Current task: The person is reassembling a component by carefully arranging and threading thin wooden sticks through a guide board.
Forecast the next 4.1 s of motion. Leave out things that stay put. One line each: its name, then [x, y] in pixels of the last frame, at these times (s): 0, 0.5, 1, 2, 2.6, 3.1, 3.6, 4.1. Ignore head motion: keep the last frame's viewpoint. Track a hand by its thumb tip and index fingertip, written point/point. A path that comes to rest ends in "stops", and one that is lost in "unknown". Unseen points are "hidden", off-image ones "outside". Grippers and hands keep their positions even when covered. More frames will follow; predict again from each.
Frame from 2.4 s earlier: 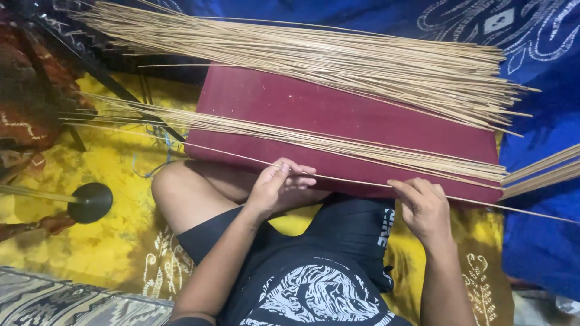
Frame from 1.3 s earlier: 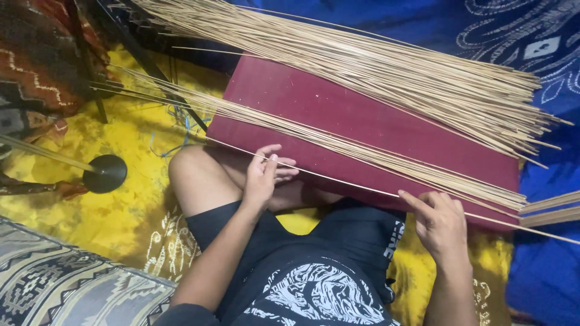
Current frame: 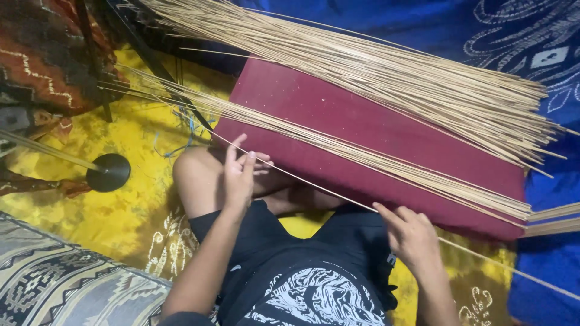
thin wooden stick: [353, 202] [295, 182] [269, 163] [261, 139] [242, 135] [224, 135] [221, 135] [218, 134]
left hand: [252, 153]/[244, 136] [254, 160]/[253, 144] [265, 157]/[276, 157] [283, 153]/[298, 158] [260, 142]/[276, 150] [280, 154]/[295, 159] [272, 150]/[285, 154] [292, 156]/[302, 161]
right hand: [393, 227]/[376, 204] [370, 214]/[353, 203] [379, 219]/[361, 211] [371, 217]/[362, 211] [394, 208]/[385, 205] [407, 207]/[398, 205] [423, 210]/[417, 207] [413, 203]/[410, 203]

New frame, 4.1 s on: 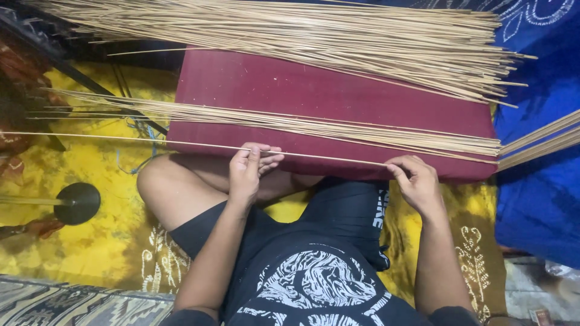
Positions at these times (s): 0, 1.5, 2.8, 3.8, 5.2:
left hand: [254, 145]/[268, 148] [278, 132]/[277, 106] [329, 146]/[333, 121] [310, 52]/[308, 50] [326, 120]/[334, 117]
right hand: [387, 165]/[384, 166] [529, 158]/[539, 146] [489, 146]/[486, 128] [409, 70]/[414, 62] [556, 210]/[546, 202]

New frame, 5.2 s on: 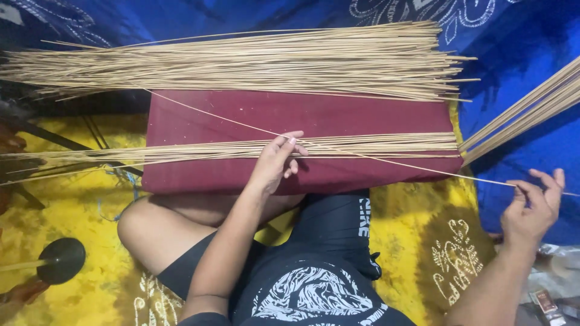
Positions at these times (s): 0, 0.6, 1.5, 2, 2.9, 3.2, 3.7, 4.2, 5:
thin wooden stick: [362, 156] [270, 189] [116, 189] [139, 182] [167, 178] [185, 185] [226, 184] [228, 181] [299, 189]
left hand: [294, 139]/[303, 134] [266, 187]/[279, 185] [210, 180]/[224, 177] [214, 175]/[232, 174] [237, 181]/[255, 181] [233, 182]/[252, 182] [225, 181]/[243, 180] [209, 176]/[229, 176] [216, 182]/[233, 180]
right hand: [524, 190]/[514, 184] [353, 196]/[333, 189] [352, 182]/[332, 177] [359, 175]/[345, 173] [326, 185]/[313, 186] [335, 183]/[320, 179] [343, 181]/[330, 181] [329, 181]/[314, 177] [336, 189]/[317, 188]

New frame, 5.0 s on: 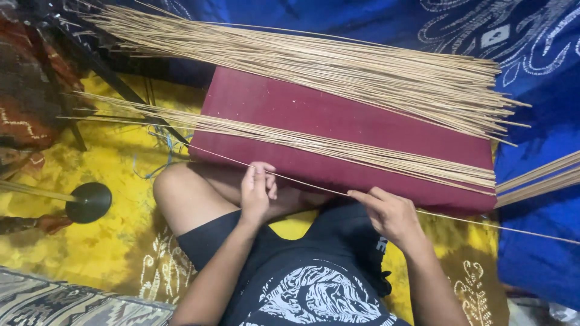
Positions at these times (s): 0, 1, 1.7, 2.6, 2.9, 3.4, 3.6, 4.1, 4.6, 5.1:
thin wooden stick: [333, 192] [365, 244] [378, 253] [342, 223] [316, 205] [316, 205] [291, 188] [264, 174] [252, 169] [227, 163]
left hand: [257, 167]/[271, 169] [168, 158]/[171, 142] [193, 151]/[203, 142] [256, 167]/[266, 171] [240, 165]/[254, 158] [243, 172]/[258, 172] [262, 176]/[273, 170] [279, 179]/[294, 183] [283, 180]/[296, 185] [298, 186]/[309, 191]
right hand: [370, 201]/[352, 195] [332, 231]/[314, 211] [356, 244]/[333, 222] [348, 228]/[328, 209] [347, 220]/[330, 205] [348, 215]/[332, 209] [344, 211]/[329, 203] [343, 207]/[329, 203] [348, 210]/[336, 206] [336, 208]/[330, 207]

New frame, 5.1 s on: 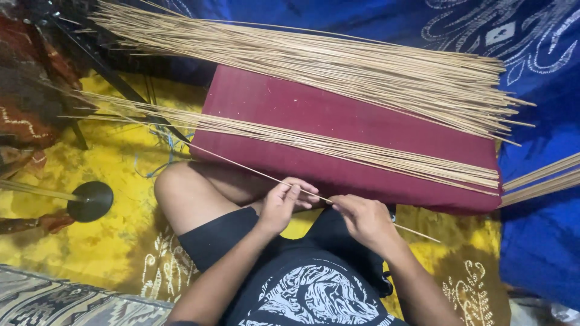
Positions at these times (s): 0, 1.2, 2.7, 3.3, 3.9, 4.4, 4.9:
thin wooden stick: [227, 160] [186, 143] [292, 176] [309, 187] [323, 191] [365, 204] [340, 176]
left hand: [297, 183]/[309, 188] [275, 164]/[289, 168] [235, 160]/[248, 156] [270, 171]/[283, 170] [223, 160]/[232, 155] [210, 160]/[222, 152] [127, 151]/[137, 142]
right hand: [336, 206]/[329, 204] [372, 197]/[365, 198] [382, 195]/[367, 193] [354, 195]/[343, 188] [368, 200]/[348, 196] [362, 205]/[345, 204] [428, 197]/[421, 190]

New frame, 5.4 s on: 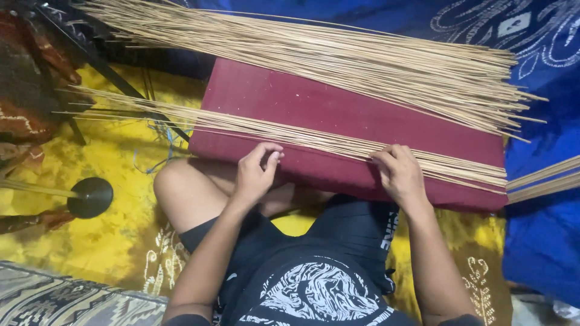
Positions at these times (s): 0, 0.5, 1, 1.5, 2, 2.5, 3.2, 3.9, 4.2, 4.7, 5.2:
left hand: [276, 154]/[282, 149] [296, 145]/[297, 141] [326, 150]/[326, 148] [337, 159]/[344, 140] [333, 159]/[340, 141] [335, 158]/[340, 141] [333, 157]/[339, 127] [333, 155]/[339, 141] [329, 155]/[327, 150] [330, 153]/[328, 148] [319, 96]/[320, 88]
right hand: [378, 160]/[372, 158] [492, 169]/[507, 151] [503, 181]/[511, 164] [513, 183]/[523, 167] [387, 132]/[386, 121] [359, 123]/[363, 120] [383, 97]/[383, 100] [362, 165]/[363, 148] [366, 164]/[368, 157] [369, 166]/[367, 155] [383, 93]/[385, 71]

